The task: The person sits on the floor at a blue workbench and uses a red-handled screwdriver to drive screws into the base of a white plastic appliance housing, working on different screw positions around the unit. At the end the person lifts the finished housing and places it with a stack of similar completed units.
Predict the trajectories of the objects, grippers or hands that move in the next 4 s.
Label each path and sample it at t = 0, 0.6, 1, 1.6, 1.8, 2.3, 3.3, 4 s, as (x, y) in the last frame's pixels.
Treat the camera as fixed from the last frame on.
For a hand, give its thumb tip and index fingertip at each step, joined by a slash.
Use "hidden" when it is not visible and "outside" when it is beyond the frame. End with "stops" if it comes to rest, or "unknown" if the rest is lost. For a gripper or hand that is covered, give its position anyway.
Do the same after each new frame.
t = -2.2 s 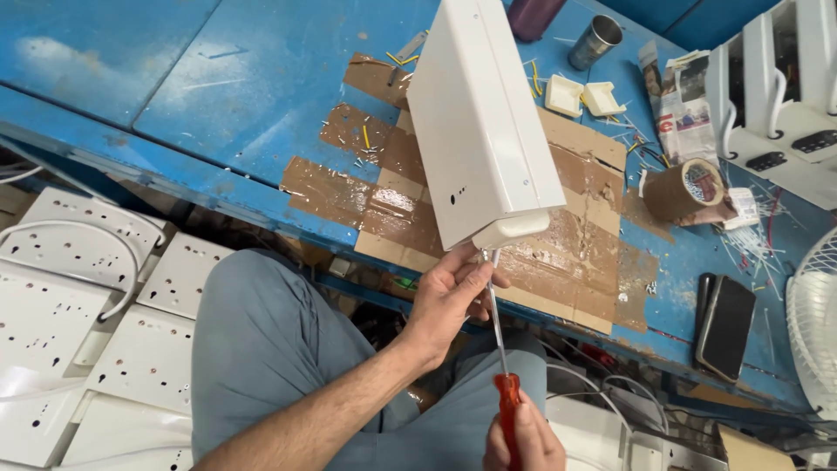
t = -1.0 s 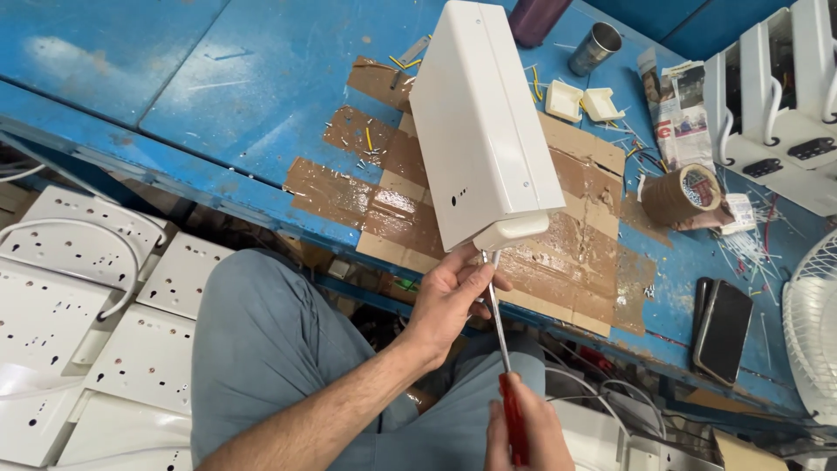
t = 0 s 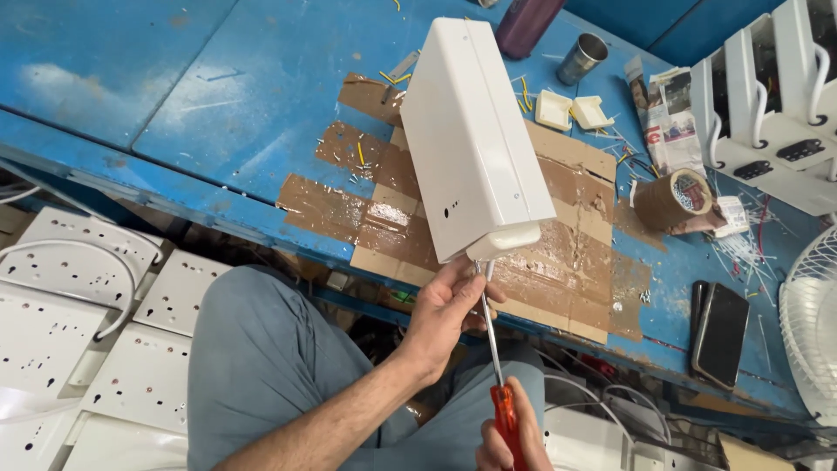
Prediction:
right hand: (535, 425)/(509, 384) (518, 419)/(521, 382) (515, 423)/(523, 380) (503, 416)/(515, 383) (501, 422)/(535, 383) (508, 419)/(522, 387) (537, 403)/(518, 372) (508, 423)/(532, 380)

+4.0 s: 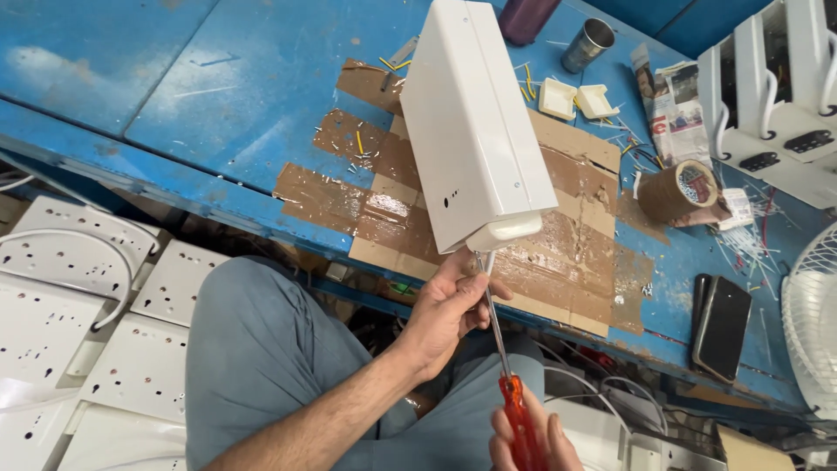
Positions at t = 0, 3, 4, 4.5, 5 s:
red-handled screwdriver: (506, 372) (533, 362) (596, 368) (570, 368) (527, 368)
left hand: (482, 278)/(491, 253) (456, 255)/(468, 235) (462, 255)/(465, 231) (473, 255)/(477, 232) (484, 269)/(488, 240)
right hand: (506, 419)/(531, 376) (547, 402)/(537, 388) (599, 399)/(618, 387) unknown

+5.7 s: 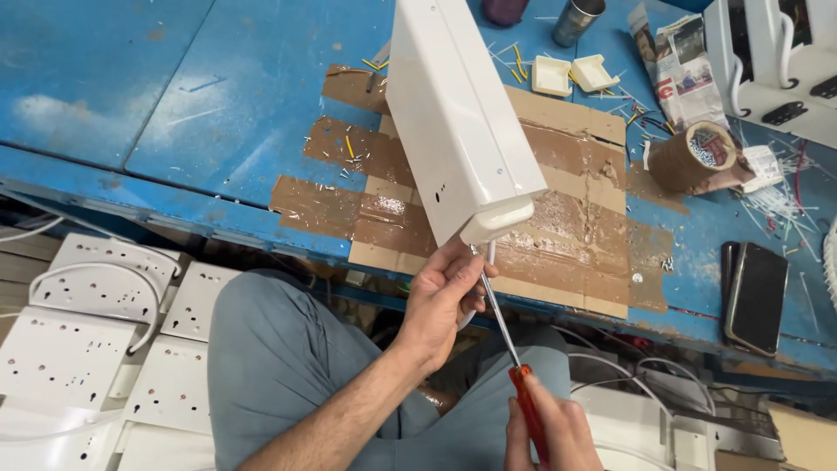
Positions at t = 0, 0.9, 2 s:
right hand: (518, 407)/(535, 376) (576, 411)/(525, 380) (512, 399)/(530, 365)

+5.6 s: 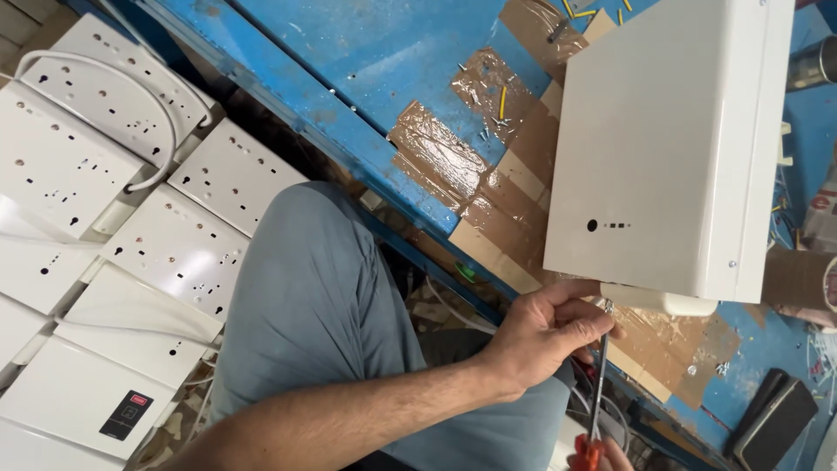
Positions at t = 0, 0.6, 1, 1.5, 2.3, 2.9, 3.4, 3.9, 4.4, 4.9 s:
red-handled screwdriver: hidden (589, 421) (593, 441) (630, 461) (599, 430) (597, 429) (582, 424) (592, 435) (596, 438) (585, 432)
left hand: (602, 322)/(613, 289) (614, 334)/(624, 302) (630, 344)/(637, 311) (635, 347)/(638, 327) (646, 337)/(661, 310) (609, 289)/(631, 306) (630, 322)/(628, 305) (635, 326)/(632, 312) (626, 319)/(627, 311) (626, 321)/(627, 314)

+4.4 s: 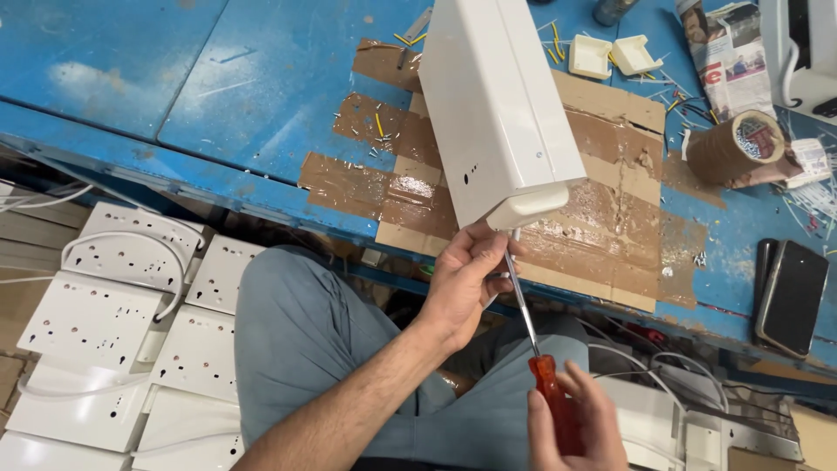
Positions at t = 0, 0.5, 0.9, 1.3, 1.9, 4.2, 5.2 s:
red-handled screwdriver: (536, 352) (527, 351) (534, 344) (532, 348) (529, 344) (555, 349) (536, 349)
left hand: (497, 240)/(502, 234) (496, 241)/(501, 236) (490, 238)/(495, 229) (492, 242)/(498, 235) (490, 238)/(497, 231) (514, 260)/(522, 242) (492, 244)/(502, 229)
right hand: (538, 394)/(571, 364) (533, 400)/(549, 363) (540, 405)/(559, 363) (542, 391)/(555, 359) (550, 400)/(529, 357) (586, 396)/(581, 362) (550, 398)/(543, 365)

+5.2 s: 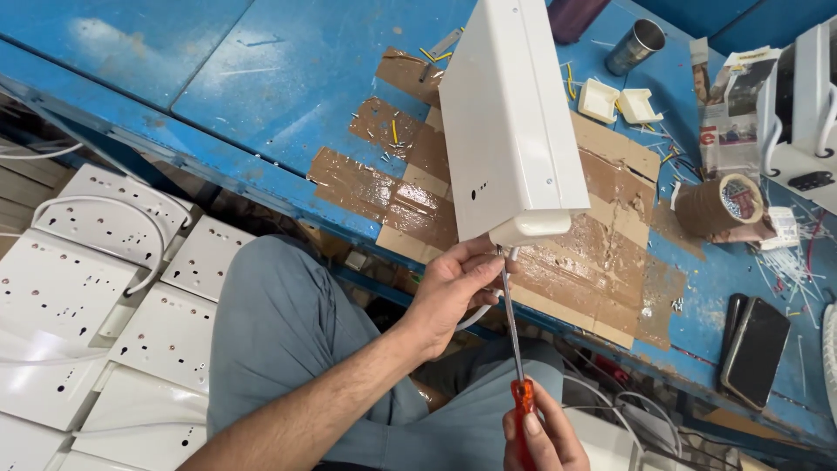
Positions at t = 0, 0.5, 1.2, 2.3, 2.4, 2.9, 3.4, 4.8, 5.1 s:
red-handled screwdriver: (519, 370) (518, 373) (560, 407) (536, 415) (534, 413) (524, 415) (519, 420) (517, 416) (611, 409)
white appliance housing: (513, 120) (513, 120) (552, 142) (543, 172) stops
left hand: (494, 261)/(503, 247) (497, 261)/(503, 244) (677, 183)/(622, 174) (520, 298)/(513, 271) (527, 305)/(518, 270) (516, 295)/(516, 271) (515, 296)/(514, 276) (406, 185)/(401, 188) (442, 335)/(442, 331)
right hand: (528, 421)/(524, 387) (538, 404)/(508, 378) (544, 453)/(542, 421) (531, 458)/(527, 432) (528, 457)/(525, 433) (518, 459)/(513, 432) (516, 461)/(509, 439) (511, 458)/(523, 435) (604, 440)/(592, 415)

